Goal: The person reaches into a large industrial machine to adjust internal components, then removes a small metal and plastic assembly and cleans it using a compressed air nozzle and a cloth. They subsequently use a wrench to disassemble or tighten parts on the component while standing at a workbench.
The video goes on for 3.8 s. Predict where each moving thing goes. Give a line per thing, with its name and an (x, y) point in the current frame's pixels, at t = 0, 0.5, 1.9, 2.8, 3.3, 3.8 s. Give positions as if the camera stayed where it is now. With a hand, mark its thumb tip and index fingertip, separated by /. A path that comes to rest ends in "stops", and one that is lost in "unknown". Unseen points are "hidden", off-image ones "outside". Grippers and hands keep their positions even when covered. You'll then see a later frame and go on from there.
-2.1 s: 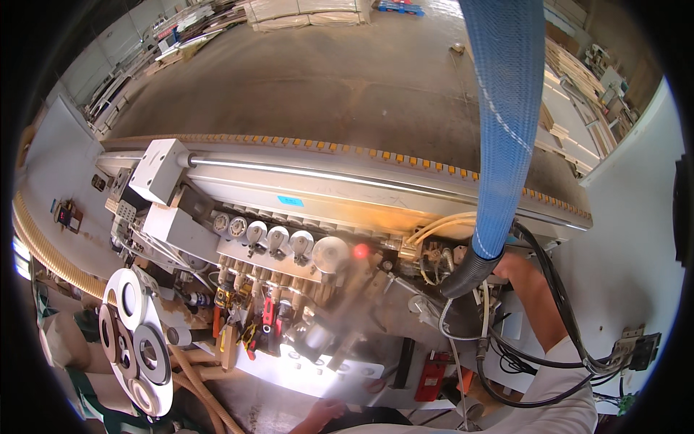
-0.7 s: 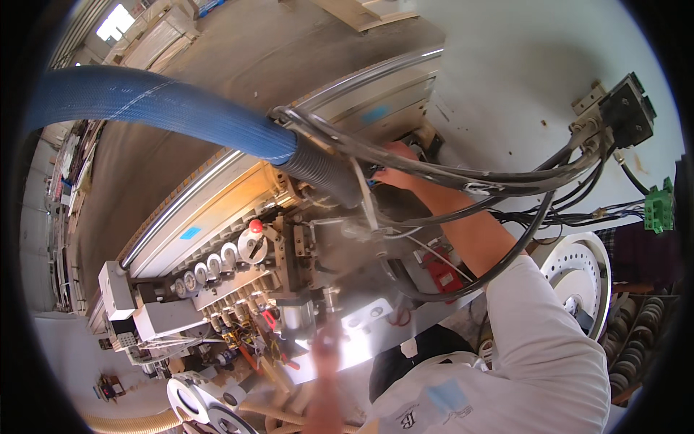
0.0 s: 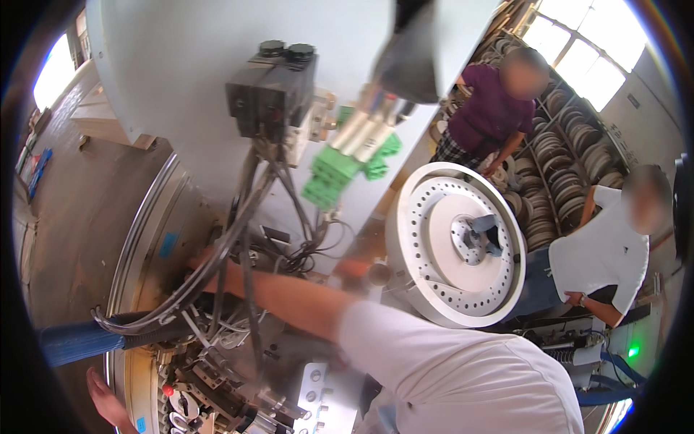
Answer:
right hand: (192, 281)/(197, 272) (212, 286)/(212, 272) (197, 284)/(206, 284) (198, 281)/(199, 280) (213, 277)/(214, 274) (219, 266)/(212, 261)

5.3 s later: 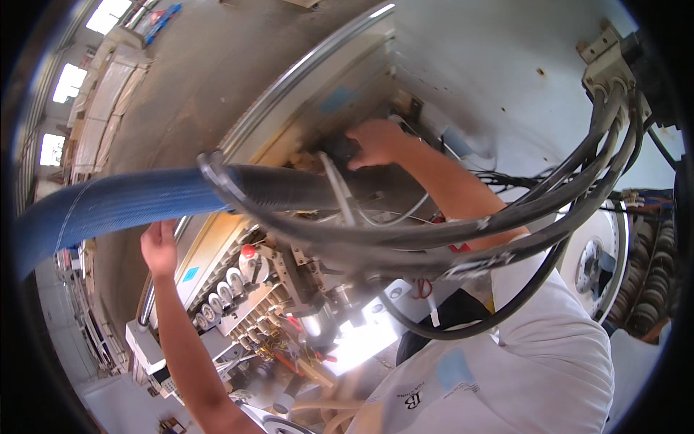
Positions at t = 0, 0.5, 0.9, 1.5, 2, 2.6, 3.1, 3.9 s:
black clamping knob: (339, 149) (349, 147) (364, 144) (341, 142) (339, 146) (336, 149) (348, 152) (342, 141)
right hand: (354, 157)/(356, 139) (340, 151)/(351, 152) (347, 154)/(353, 154) (349, 155)/(355, 142) (352, 156)/(345, 134) (337, 141)/(349, 140) (340, 140)/(346, 145) (354, 154)/(356, 143)

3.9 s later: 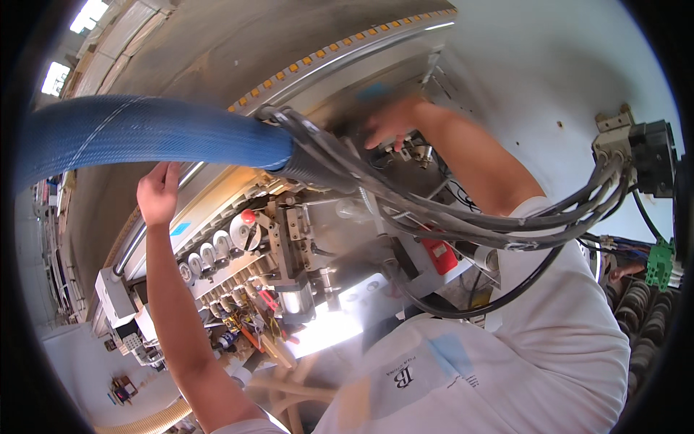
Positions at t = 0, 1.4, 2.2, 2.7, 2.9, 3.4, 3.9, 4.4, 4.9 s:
black clamping knob: (356, 132) (356, 144) (358, 138) (374, 137) (368, 136) (353, 135) (352, 137) (355, 136) hidden
right hand: (366, 146)/(367, 137) (367, 151)/(361, 130) (368, 148)/(365, 129) (362, 143)/(363, 142) (358, 144)/(359, 138) (360, 148)/(361, 133) (364, 151)/(359, 127) (361, 126)/(359, 128) (360, 134)/(359, 136)

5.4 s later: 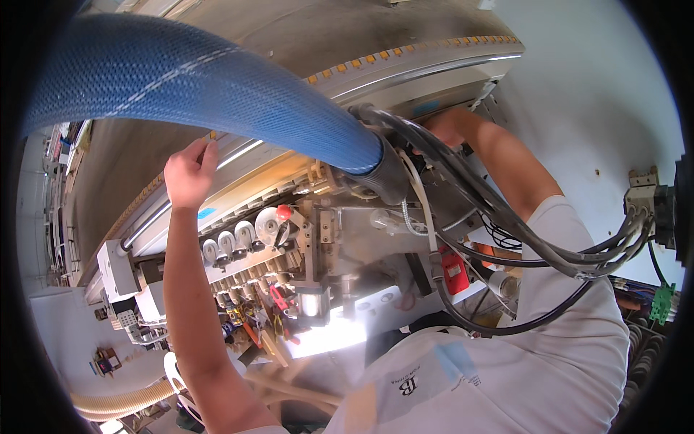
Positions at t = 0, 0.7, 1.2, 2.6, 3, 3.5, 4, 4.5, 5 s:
black clamping knob: hidden (419, 151) (404, 155) (401, 145) hidden hidden hidden (414, 141) (410, 143)
left hand: (212, 143)/(204, 159) (212, 140)/(206, 153) (209, 139)/(204, 152) (210, 135)/(207, 140) (209, 141)/(205, 153) (204, 145)/(198, 159) (205, 148)/(200, 162) (212, 139)/(206, 153) (209, 139)/(205, 151)
right hand: (413, 150)/(415, 151) (418, 159)/(413, 144) (415, 166)/(408, 146) (414, 144)/(411, 134) (392, 147)/(397, 147) (395, 138)/(399, 140) (399, 153)/(405, 144) (411, 160)/(410, 136) (410, 158)/(407, 139)

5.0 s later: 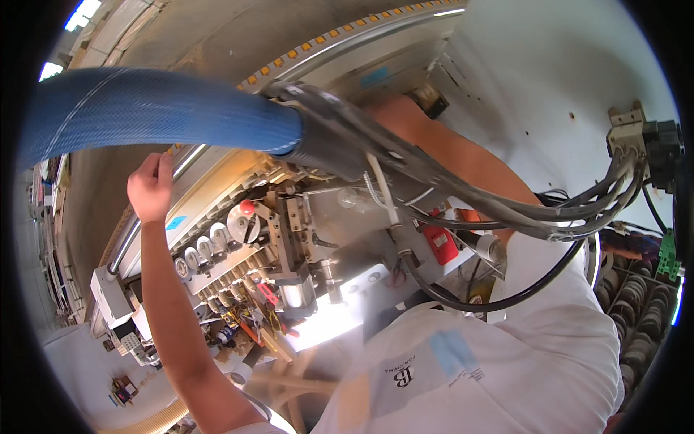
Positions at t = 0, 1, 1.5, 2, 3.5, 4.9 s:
black clamping knob: (366, 119) (356, 124) (357, 125) hidden hidden (355, 131)
right hand: (369, 134)/(363, 115) (367, 133)/(381, 135) (373, 141)/(375, 125) (372, 139)/(362, 122) (359, 133)/(373, 136) (366, 140)/(362, 123)

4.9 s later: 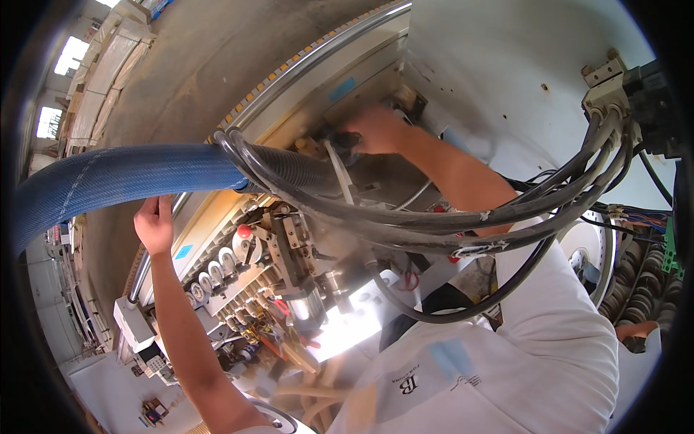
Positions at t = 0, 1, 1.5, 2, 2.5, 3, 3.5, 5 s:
right hand: (356, 148)/(350, 132) (364, 150)/(360, 124) (363, 149)/(345, 128) (355, 150)/(352, 131) (347, 139)/(365, 133) (351, 143)/(359, 130) stops

